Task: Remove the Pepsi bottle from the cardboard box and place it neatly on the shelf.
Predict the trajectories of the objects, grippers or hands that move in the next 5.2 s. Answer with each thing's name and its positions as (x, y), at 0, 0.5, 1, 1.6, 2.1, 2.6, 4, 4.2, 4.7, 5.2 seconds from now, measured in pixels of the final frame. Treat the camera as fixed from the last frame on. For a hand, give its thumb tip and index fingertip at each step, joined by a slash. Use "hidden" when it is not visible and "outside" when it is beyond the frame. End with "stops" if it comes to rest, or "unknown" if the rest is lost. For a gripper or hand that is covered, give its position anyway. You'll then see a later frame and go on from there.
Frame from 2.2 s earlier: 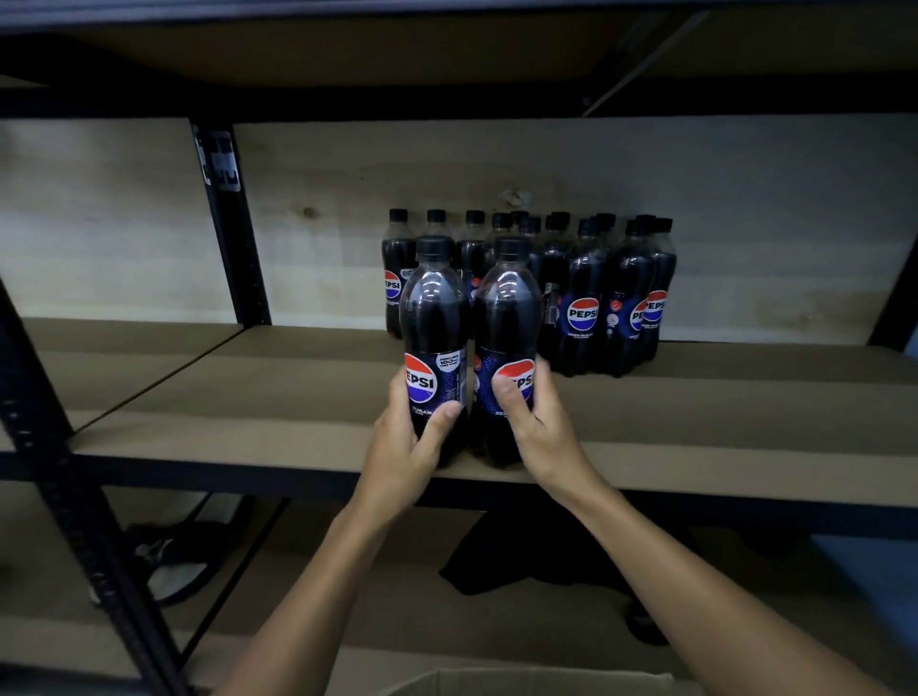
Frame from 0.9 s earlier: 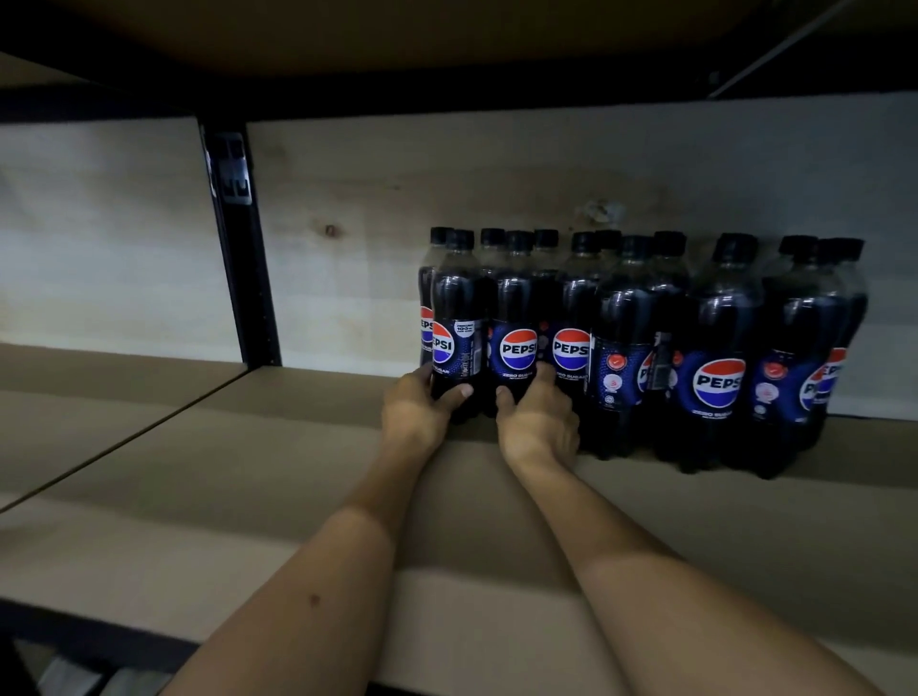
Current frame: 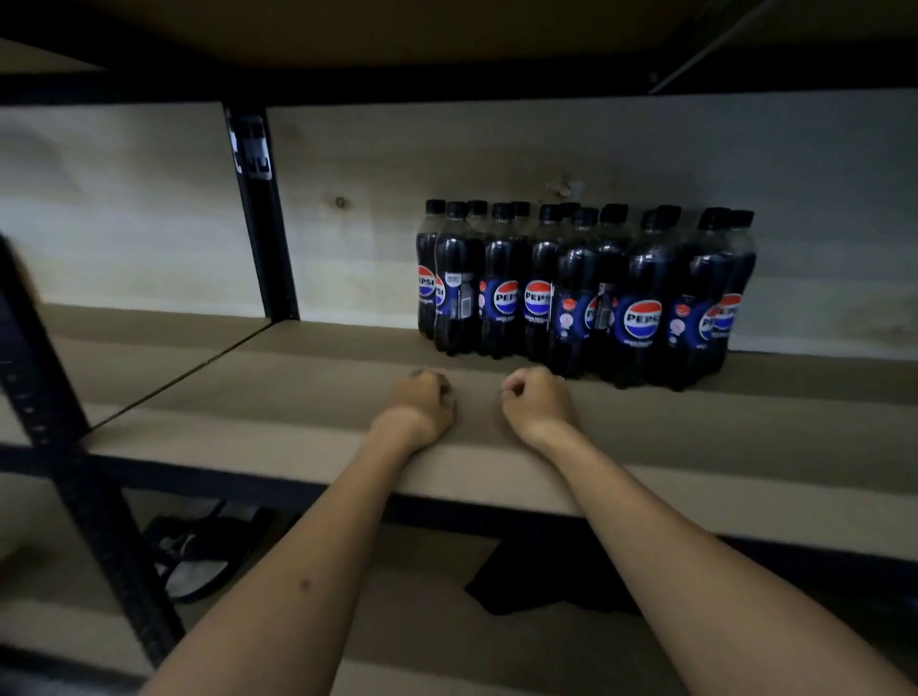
Pepsi bottle: hidden hidden outside outside outside outside (482, 350) (482, 340) (476, 311) (478, 295)
Pepsi bottle: hidden hidden outside outside outside outside (552, 354) (555, 344) (533, 318) (527, 296)
left hand: (448, 396)/(445, 393) (446, 551)/(437, 487) outside outside outside outside/(475, 694) (492, 241)/(475, 216) (504, 320)/(452, 275) (490, 340)/(450, 296) (488, 339)/(461, 311)
right hand: (513, 394)/(498, 398) (532, 559)/(530, 496) outside outside outside outside/(544, 688) (563, 256)/(573, 241) (530, 332)/(590, 285) (505, 366)/(552, 324) (506, 346)/(545, 333)

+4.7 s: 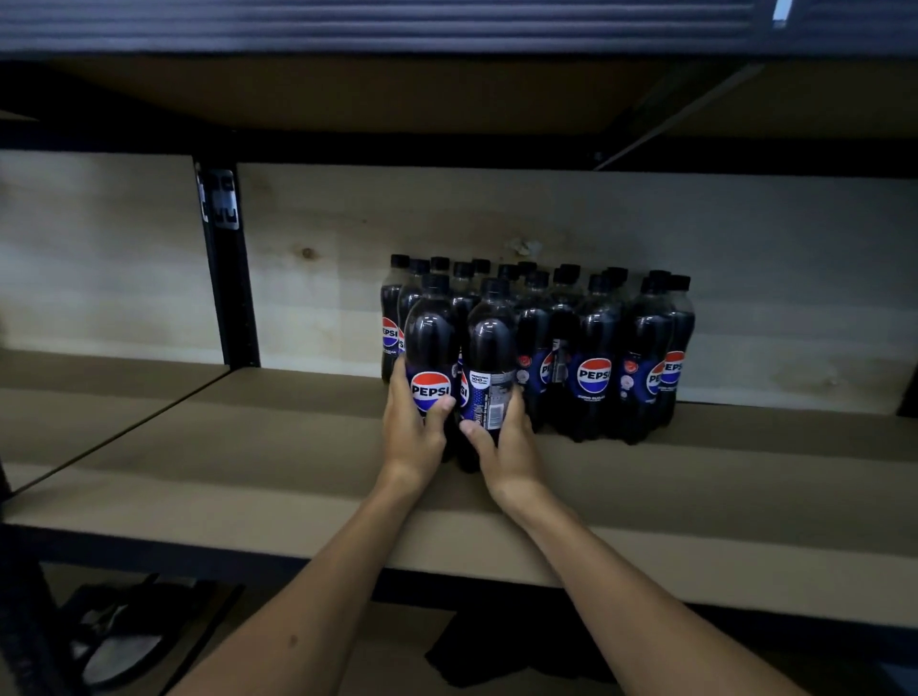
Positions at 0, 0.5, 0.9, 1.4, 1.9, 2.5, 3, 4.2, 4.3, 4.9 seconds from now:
Pepsi bottle: (433, 370) (438, 351) stops
Pepsi bottle: (489, 376) (486, 354) stops
left hand: (447, 398)/(409, 352) (448, 394)/(422, 364) (439, 408)/(425, 403) (427, 476)/(431, 456) (440, 627)/(424, 550) outside outside outside outside (562, 614)/(565, 608)
right hand: (463, 423)/(510, 381) (465, 400)/(504, 388) (483, 418)/(479, 408) (470, 477)/(480, 461) (486, 647)/(486, 567) outside outside outside outside outside

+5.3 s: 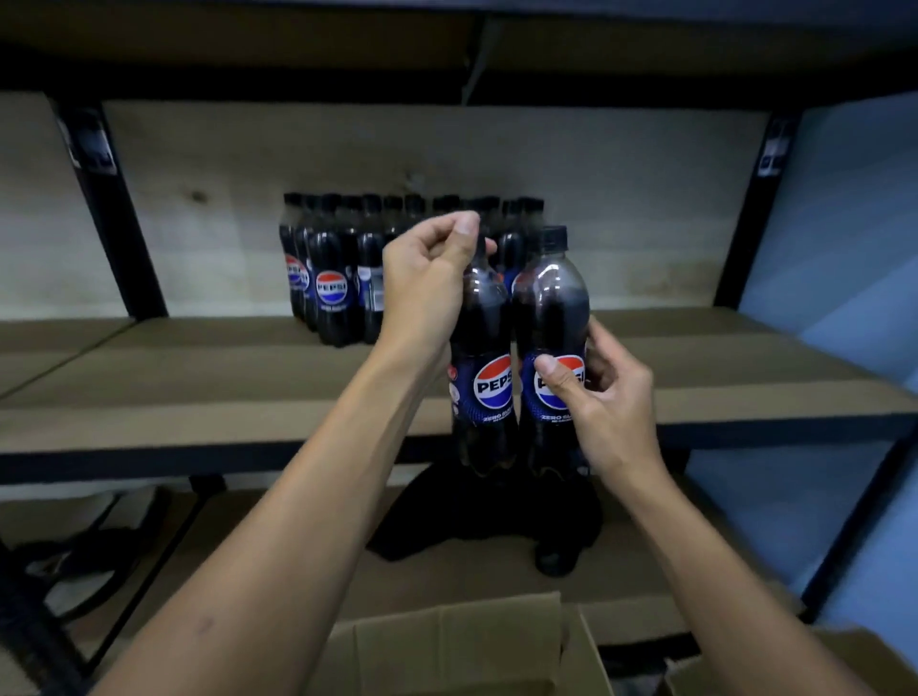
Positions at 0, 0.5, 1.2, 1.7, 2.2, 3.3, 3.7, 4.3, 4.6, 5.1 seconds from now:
Pepsi bottle: (482, 356) (507, 307) (516, 288) (589, 271) (585, 259) (531, 243) stops
Pepsi bottle: (552, 353) (554, 312) (555, 311) (616, 294) (599, 276) (591, 272) stops
left hand: (469, 222)/(483, 227) (504, 205)/(511, 207) (507, 341)/(478, 310) (569, 339)/(546, 324) (567, 319)/(540, 303) (547, 389)/(536, 387) (496, 526)/(496, 481) outside outside outside
right hand: (542, 360)/(556, 312) (538, 313)/(556, 282) (541, 381)/(561, 333) (598, 355)/(619, 323) (585, 327)/(596, 309) (579, 388)/(580, 380) (572, 538)/(568, 500) outside outside outside

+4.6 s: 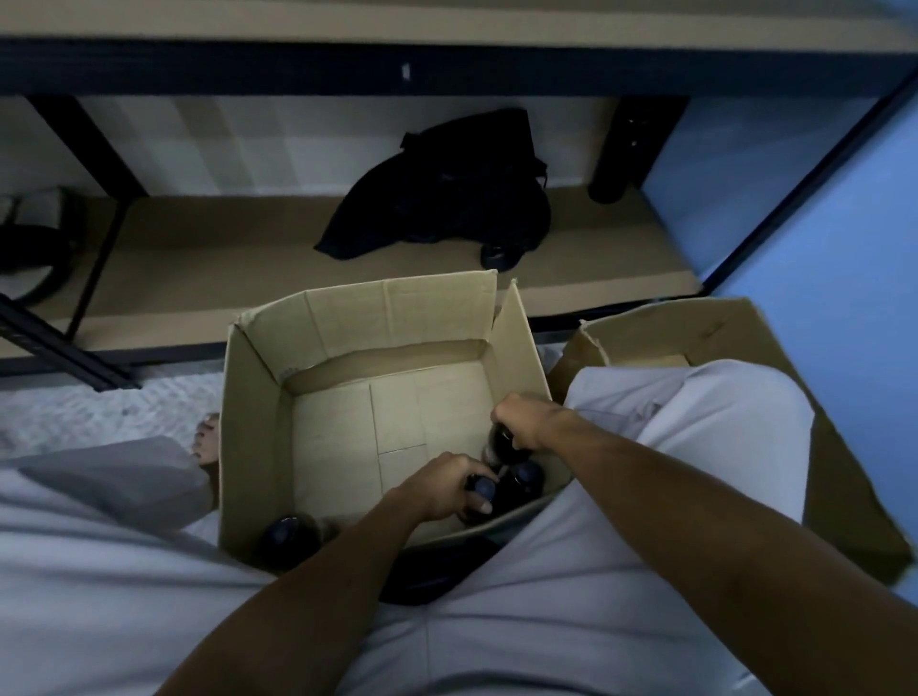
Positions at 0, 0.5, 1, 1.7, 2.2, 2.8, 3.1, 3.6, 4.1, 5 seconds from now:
Pepsi bottle: (478, 497) (426, 447) (367, 288) outside outside outside outside outside outside outside
Pepsi bottle: (505, 445) (484, 430) (436, 271) outside outside outside outside outside outside outside
left hand: (486, 511)/(495, 484) (434, 425)/(424, 416) (368, 230)/(379, 228) outside outside outside outside outside outside (246, 56)/(240, 34)
right hand: (519, 441)/(507, 426) (489, 419)/(491, 404) (457, 251)/(465, 229) outside outside outside outside outside outside (297, 41)/(289, 33)

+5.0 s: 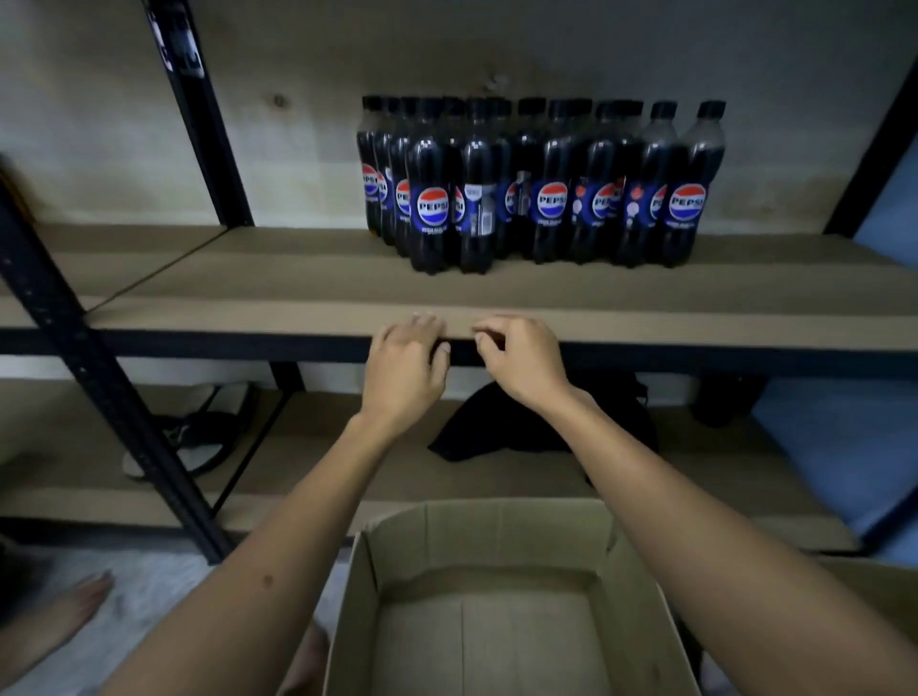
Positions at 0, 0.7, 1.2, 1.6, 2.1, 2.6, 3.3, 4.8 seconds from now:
Pepsi bottle: outside outside outside outside (464, 611) (538, 359) (549, 222) (521, 195)
Pepsi bottle: outside outside outside outside (558, 580) (622, 363) (609, 228) (572, 197)
left hand: (442, 346)/(438, 328) outside outside outside (475, 544)/(452, 529) (549, 243)/(531, 218) (581, 86)/(575, 97) (523, 245)/(513, 241)
right hand: (479, 337)/(472, 328) outside outside outside (549, 543)/(555, 506) (631, 272)/(641, 236) (618, 107)/(620, 88) (565, 247)/(587, 232)

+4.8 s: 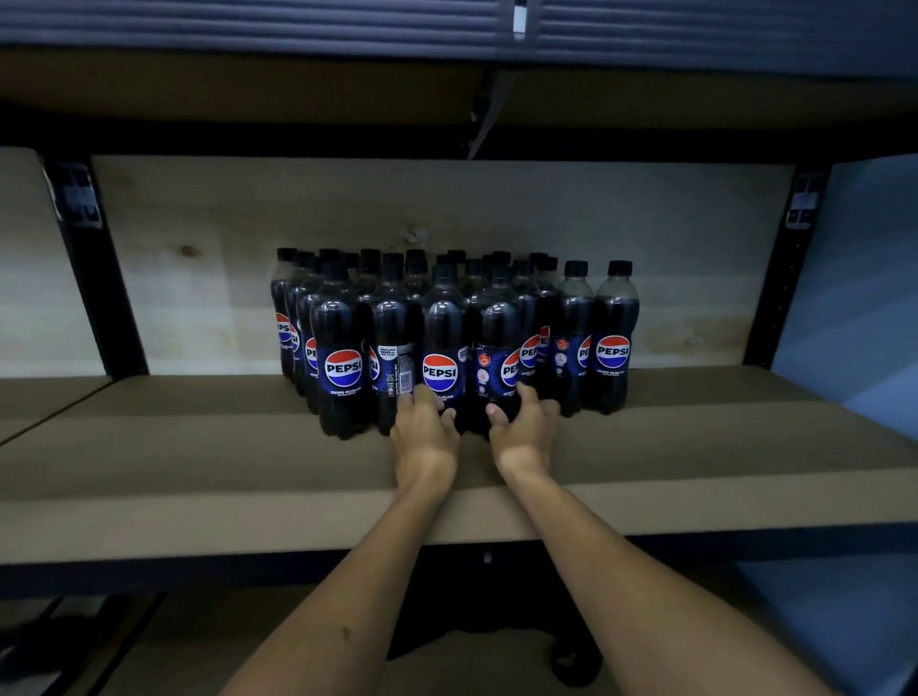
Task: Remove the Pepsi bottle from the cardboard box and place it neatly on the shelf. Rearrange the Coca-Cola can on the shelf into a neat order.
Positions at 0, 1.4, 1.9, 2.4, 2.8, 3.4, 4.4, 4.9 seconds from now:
left hand: (446, 409)/(435, 405) (381, 690)/(380, 607) outside outside outside unknown
right hand: (494, 406)/(517, 387) (538, 687)/(522, 664) outside outside outside outside outside outside

